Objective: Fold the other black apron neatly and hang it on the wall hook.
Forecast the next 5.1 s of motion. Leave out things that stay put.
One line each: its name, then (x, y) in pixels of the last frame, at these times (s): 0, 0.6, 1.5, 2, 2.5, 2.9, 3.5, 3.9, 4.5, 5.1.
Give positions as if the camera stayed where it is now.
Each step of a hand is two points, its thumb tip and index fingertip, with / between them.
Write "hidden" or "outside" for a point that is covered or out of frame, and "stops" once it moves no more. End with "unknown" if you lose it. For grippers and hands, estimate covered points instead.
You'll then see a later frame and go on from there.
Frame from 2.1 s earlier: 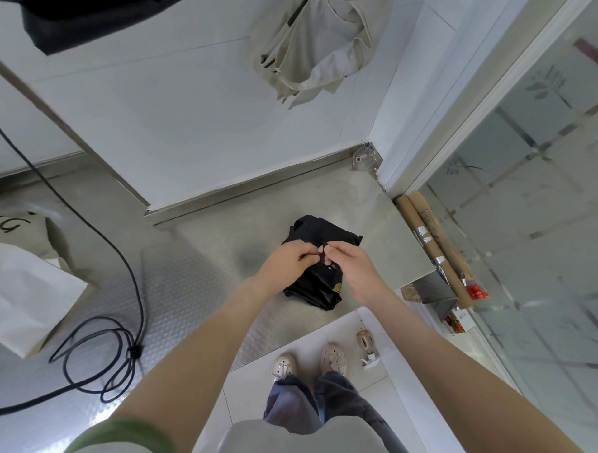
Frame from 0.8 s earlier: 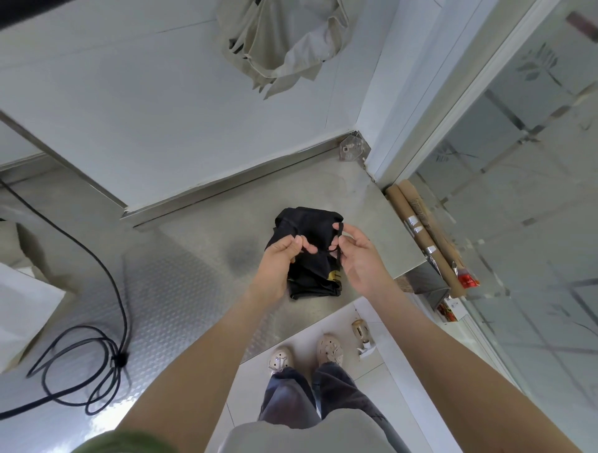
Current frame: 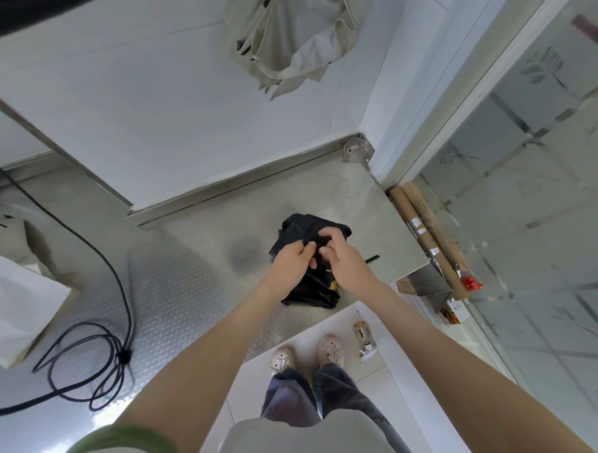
black apron with gold print: (311, 259) (310, 261) (314, 261) (318, 252) (320, 249) (321, 249) (315, 243) (306, 251) (310, 251) (320, 258)
left hand: (313, 240)/(313, 262) (315, 240)/(313, 262) (322, 260)/(316, 259) (319, 256)/(319, 250) (300, 245)/(294, 249) (296, 262)/(291, 250) (292, 249)/(287, 248) (273, 249)/(275, 247) (298, 263)/(275, 240) (296, 253)/(295, 235)
right hand: (324, 247)/(318, 233) (321, 249)/(319, 248) (330, 260)/(329, 260) (320, 243)/(331, 260) (341, 246)/(336, 250) (317, 267)/(318, 272) (335, 292)/(325, 275) (332, 278)/(322, 274) (324, 256)/(314, 244) (292, 248)/(292, 235)

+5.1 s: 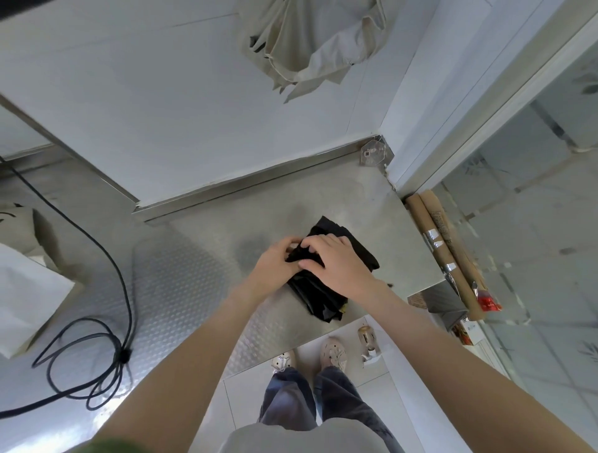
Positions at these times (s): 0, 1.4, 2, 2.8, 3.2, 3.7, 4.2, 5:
black apron with gold print: (329, 268) (292, 264) (295, 264) (293, 261) (299, 261) (325, 218) (457, 140) outside
left hand: (304, 262)/(304, 242) (261, 238)/(252, 230) (272, 253)/(273, 251) (268, 252)/(259, 229) (291, 258)/(285, 266) (304, 220)/(303, 210) (476, 75)/(469, 39) unknown
right hand: (300, 256)/(301, 243) (299, 272)/(308, 257) (319, 268)/(320, 273) (281, 268)/(302, 274) (290, 257)/(292, 271) (361, 195)/(352, 209) (534, 29)/(512, 67) unknown

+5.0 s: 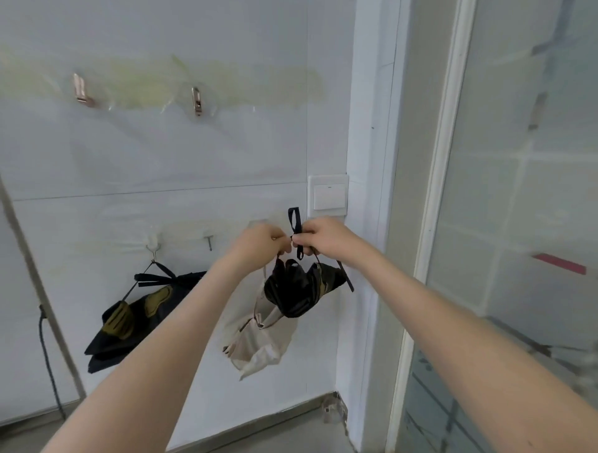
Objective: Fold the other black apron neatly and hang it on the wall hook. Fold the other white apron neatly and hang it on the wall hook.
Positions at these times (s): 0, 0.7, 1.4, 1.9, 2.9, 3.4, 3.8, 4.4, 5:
black apron with gold print: (299, 287) (230, 293) (233, 291) (234, 297) (217, 304) stops
left hand: (288, 239)/(289, 251) (196, 242)/(195, 250) (199, 241)/(199, 248) (191, 237)/(193, 249) outside outside outside outside (79, 372)/(66, 384)
right hand: (295, 236)/(297, 247) (205, 238)/(207, 250) (211, 236)/(223, 251) (218, 248)/(226, 264) outside outside outside outside (154, 393)/(155, 388)

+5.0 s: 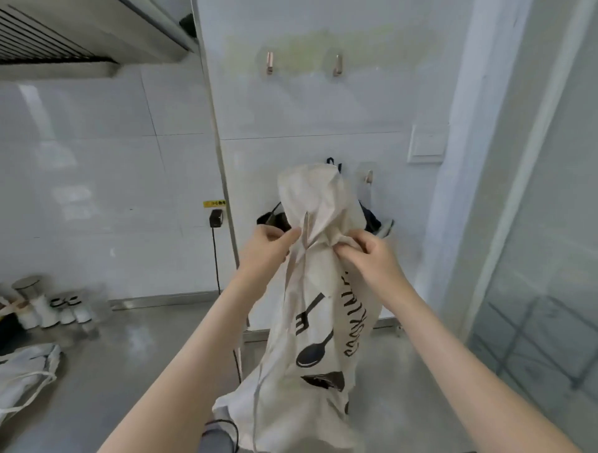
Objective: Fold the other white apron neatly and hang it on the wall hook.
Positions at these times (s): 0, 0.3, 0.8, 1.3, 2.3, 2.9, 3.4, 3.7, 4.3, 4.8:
white apron with COOKING print: (313, 322) (364, 328) (390, 335) (378, 360) (371, 389) (341, 368) (348, 308) (335, 392) (344, 431) outside
left hand: (297, 224)/(286, 233) (389, 223)/(377, 227) (380, 253)/(383, 251) (306, 260)/(312, 265) (330, 332)/(333, 332) (303, 294)/(293, 295) (295, 270)/(290, 270) (317, 387)/(319, 381) (298, 390)/(282, 369) (278, 383)/(274, 393)
right hand: (332, 242)/(330, 242) (378, 254)/(373, 241) (414, 260)/(411, 251) (422, 274)/(428, 264) (368, 299)/(358, 299) (408, 299)/(392, 296) (401, 269)/(403, 253) (418, 349)/(405, 344) (404, 390)/(412, 372) (382, 430)/(392, 408)

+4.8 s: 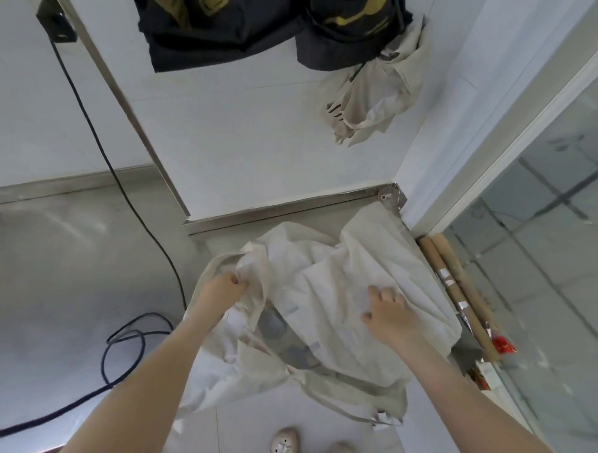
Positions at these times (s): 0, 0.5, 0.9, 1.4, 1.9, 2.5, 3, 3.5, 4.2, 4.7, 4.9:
white apron with COOKING print: (322, 318) (310, 314) (274, 318) (277, 316) (253, 326) (260, 311) (382, 319) (318, 283) (471, 430) outside outside
left hand: (239, 281)/(235, 295) (145, 302)/(127, 296) (99, 290)/(99, 300) (217, 281)/(214, 284) (221, 250)/(221, 255) (217, 138)/(230, 99) (366, 179)/(355, 179) (368, 124)/(361, 156) (295, 272)/(284, 293) (502, 330)/(484, 366) (502, 428)/(384, 343)
right hand: (364, 310)/(373, 285) (282, 311)/(295, 279) (269, 295)/(271, 293) (269, 280)/(273, 267) (250, 270)/(264, 241) (288, 200)/(274, 191) (369, 188)/(352, 192) (375, 325)/(415, 265) outside (467, 362)/(499, 295) (536, 283)/(523, 321)

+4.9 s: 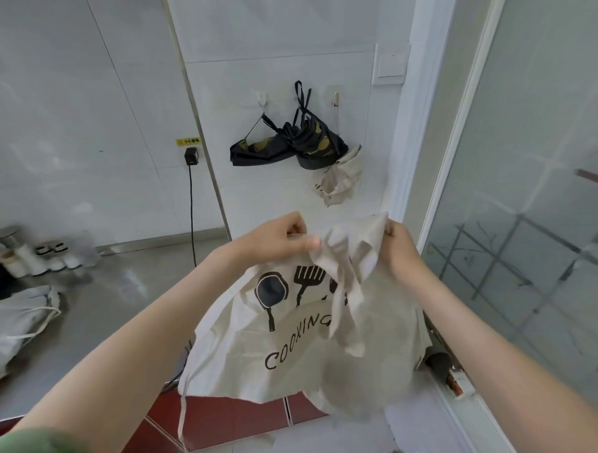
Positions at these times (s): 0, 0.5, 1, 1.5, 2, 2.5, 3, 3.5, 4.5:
white apron with COOKING print: (313, 318) (322, 314) (314, 303) (329, 320) (350, 332) (327, 354) (329, 335) (322, 343) (294, 324)
left hand: (324, 240)/(305, 238) (274, 226)/(278, 239) (256, 230)/(264, 239) (261, 273)/(252, 282) (308, 276)/(292, 280) (248, 288)/(252, 289) (317, 269)/(309, 247) (285, 239)/(302, 241) (243, 269)/(243, 258)
right hand: (367, 229)/(361, 240) (380, 224)/(376, 232) (382, 221)/(382, 219) (403, 216)/(411, 229) (451, 214)/(460, 230) (406, 255)/(419, 259) (350, 248)/(355, 245) (324, 301)/(322, 281) (363, 277)/(350, 269)

